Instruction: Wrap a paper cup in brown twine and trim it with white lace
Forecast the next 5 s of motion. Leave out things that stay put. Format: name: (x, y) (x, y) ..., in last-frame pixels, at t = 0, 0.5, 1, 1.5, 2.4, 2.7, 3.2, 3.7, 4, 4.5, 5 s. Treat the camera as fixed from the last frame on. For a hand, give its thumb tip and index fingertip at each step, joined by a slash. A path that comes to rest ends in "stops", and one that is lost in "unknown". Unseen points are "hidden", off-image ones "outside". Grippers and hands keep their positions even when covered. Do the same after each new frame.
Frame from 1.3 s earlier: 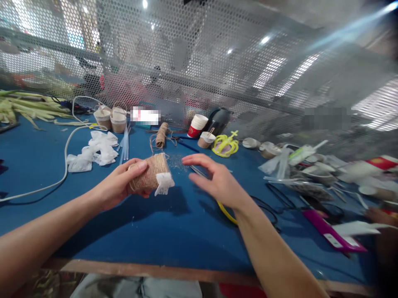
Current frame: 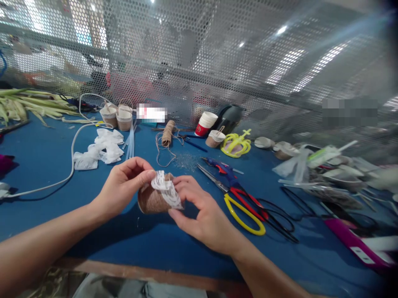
twine-wrapped paper cup: (157, 195) (158, 191) (161, 188) (161, 187) (163, 189) (162, 189) (160, 192) (158, 195) (157, 197) (156, 202) (157, 206)
white lace strip: (166, 189) (167, 189) (169, 190) (170, 186) (166, 188) (166, 189) (167, 188) (168, 192) (167, 192) (168, 194) (168, 197)
left hand: (157, 172)/(151, 175) (159, 178)/(157, 171) (162, 178)/(155, 179) (160, 176)/(153, 178) (159, 184)/(160, 172) (161, 183)/(164, 178) (159, 185)/(163, 175) (156, 181)/(161, 175) (154, 178)/(156, 167) (158, 183)/(156, 178) (154, 181)/(151, 182)
right hand: (172, 208)/(178, 212) (173, 205)/(178, 213) (175, 202)/(181, 212) (172, 201)/(171, 196) (176, 201)/(178, 207) (177, 200)/(178, 206) (175, 201)/(178, 206) (174, 206)/(178, 209) (174, 209)/(179, 213) (176, 209)/(180, 211) (176, 213)/(181, 217)

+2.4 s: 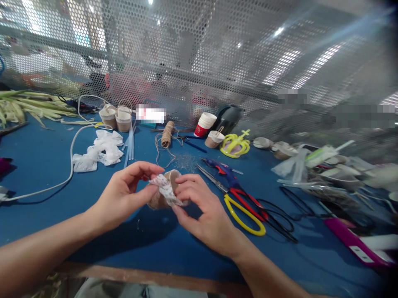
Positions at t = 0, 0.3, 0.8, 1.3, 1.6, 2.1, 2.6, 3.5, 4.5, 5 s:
twine-wrapped paper cup: (163, 191) (162, 191) (161, 194) (158, 197) (157, 199) (156, 204) (157, 208) (155, 221) (154, 202) (159, 196)
white lace strip: (167, 190) (167, 191) (168, 190) (169, 194) (167, 194) (168, 196) (169, 199) (165, 217) (166, 199) (168, 189)
left hand: (160, 186)/(160, 174) (162, 185)/(165, 180) (159, 187)/(163, 177) (156, 183)/(161, 177) (154, 180)/(156, 169) (158, 186)/(156, 180) (155, 183)/(152, 184) (161, 192)/(154, 193) (165, 186)/(167, 175) (169, 190)/(167, 175)
right hand: (177, 203)/(178, 209) (177, 202)/(179, 208) (176, 203)/(179, 208) (175, 208)/(178, 211) (175, 211)/(180, 215) (176, 211)/(181, 214) (177, 215)/(182, 220) (176, 236)/(182, 244) (174, 226)/(166, 208) (175, 202)/(174, 205)

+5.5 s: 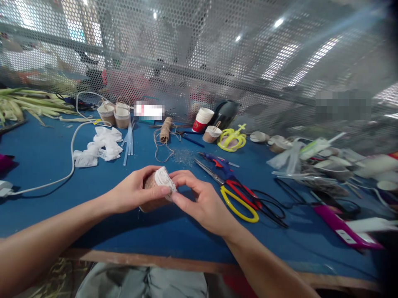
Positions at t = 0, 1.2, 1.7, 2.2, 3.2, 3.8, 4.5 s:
twine-wrapped paper cup: (156, 189) (164, 181) (160, 182) (161, 184) (165, 179) (166, 180) (160, 185)
white lace strip: (165, 180) (163, 178) (161, 168) (162, 169) (162, 185) (162, 188) (166, 176)
left hand: (170, 189)/(166, 172) (161, 182)/(167, 165) (160, 174)/(174, 174) (165, 175)/(174, 177) (171, 194)/(164, 161) (169, 197)/(164, 160) (169, 182)/(166, 176)
right hand: (172, 194)/(169, 191) (169, 180)/(180, 179) (179, 176)/(182, 180) (180, 179)/(175, 181) (191, 164)/(187, 163) (186, 167)/(180, 177) (179, 178)/(178, 175)

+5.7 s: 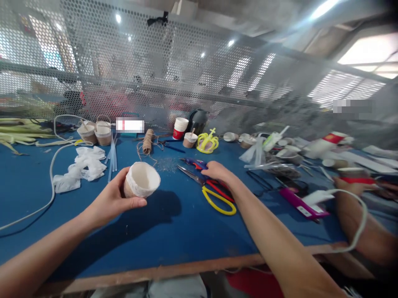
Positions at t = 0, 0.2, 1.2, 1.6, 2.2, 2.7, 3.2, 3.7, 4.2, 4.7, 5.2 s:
twine-wrapped paper cup: (141, 181) (145, 181) (142, 185) (141, 184) (138, 180) (140, 183) (138, 181) (136, 178) (134, 175) (137, 180) (137, 180)
blue hot glue gun: (199, 166) (200, 160) (184, 179) stops
white lace strip: (139, 189) (143, 186) (145, 185) (145, 184) (142, 180) (143, 183) (142, 181) (139, 178) (136, 175) (141, 180) (140, 180)
left hand: (149, 200)/(143, 172) (151, 199)/(145, 171) (140, 188)/(142, 175) (141, 189)/(142, 175) (139, 188)/(138, 173) (140, 191)/(140, 175) (140, 189)/(139, 173) (137, 184)/(135, 170) (136, 182)/(133, 168) (139, 188)/(137, 172) (135, 185)/(137, 171)
right hand: (199, 157)/(198, 155) (195, 159)/(195, 160) (179, 190)/(168, 187) (180, 188)/(166, 188) (177, 180)/(171, 187) (177, 179)/(171, 186) (180, 182)/(168, 185) (186, 187)/(170, 187) (182, 187)/(171, 185) (186, 187)/(169, 188) (185, 186)/(168, 187)

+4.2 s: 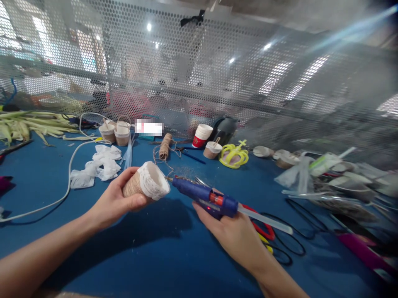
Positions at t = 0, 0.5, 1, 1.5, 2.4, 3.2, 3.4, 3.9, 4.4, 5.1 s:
twine-wrapped paper cup: (147, 185) (150, 191) (150, 191) (150, 193) (149, 198) (147, 197) (148, 195) (147, 193) (149, 192) (149, 188)
blue hot glue gun: (207, 197) (206, 197) (207, 197) (208, 196) (200, 186) (207, 191) (209, 191) (205, 192) (209, 193) (211, 183)
white lace strip: (150, 185) (154, 192) (153, 192) (154, 194) (142, 204) (146, 199) (147, 198) (145, 196) stops
left hand: (149, 196)/(147, 175) (151, 203)/(151, 181) (148, 200)/(150, 180) (146, 201)/(152, 180) (127, 195)/(157, 187) (134, 197)/(158, 183) (138, 200)/(156, 181) (133, 196)/(156, 180) (140, 199)/(155, 179) (145, 207)/(154, 181)
right hand: (202, 208)/(189, 203) (208, 209)/(185, 206) (207, 208)/(185, 204) (203, 206)/(189, 206) (192, 197)/(191, 211) (193, 201)/(195, 213) (195, 201)/(196, 212) (192, 203)/(192, 213) (194, 204)/(197, 210) (198, 192)/(196, 203)

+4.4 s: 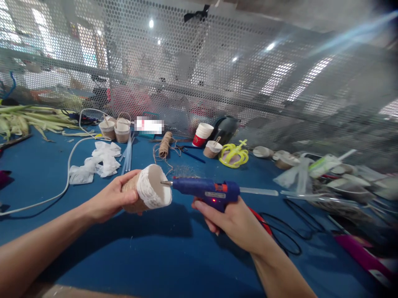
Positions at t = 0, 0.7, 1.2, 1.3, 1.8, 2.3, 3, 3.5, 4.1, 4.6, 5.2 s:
twine-wrapped paper cup: (148, 189) (149, 185) (147, 184) (147, 185) (148, 189) (146, 181) (146, 183) (144, 180) (142, 177) (141, 174) (148, 182)
blue hot glue gun: (208, 191) (211, 181) (206, 188) (211, 186) (208, 190) (210, 190) (206, 191) (207, 192) (208, 192) (211, 191) (201, 181)
white lace strip: (148, 192) (147, 192) (150, 188) (150, 189) (151, 193) (153, 181) (153, 183) (150, 181) (147, 176) (147, 175) (147, 186)
left hand: (140, 195)/(155, 176) (144, 203)/(153, 178) (148, 203)/(151, 178) (148, 204)/(151, 180) (145, 210)/(151, 186) (150, 197)/(144, 179) (155, 202)/(145, 178) (153, 199)/(142, 177) (152, 194)/(141, 172) (150, 191)/(139, 169) (139, 192)/(154, 178)
right hand: (194, 201)/(196, 208) (197, 190)/(195, 201) (193, 198)/(196, 213) (195, 196)/(199, 214) (193, 200)/(195, 208) (196, 199)/(200, 212) (196, 201)/(189, 198) (198, 207)/(186, 206) (193, 205)/(191, 203) (197, 200)/(205, 218) (191, 192)/(189, 205)

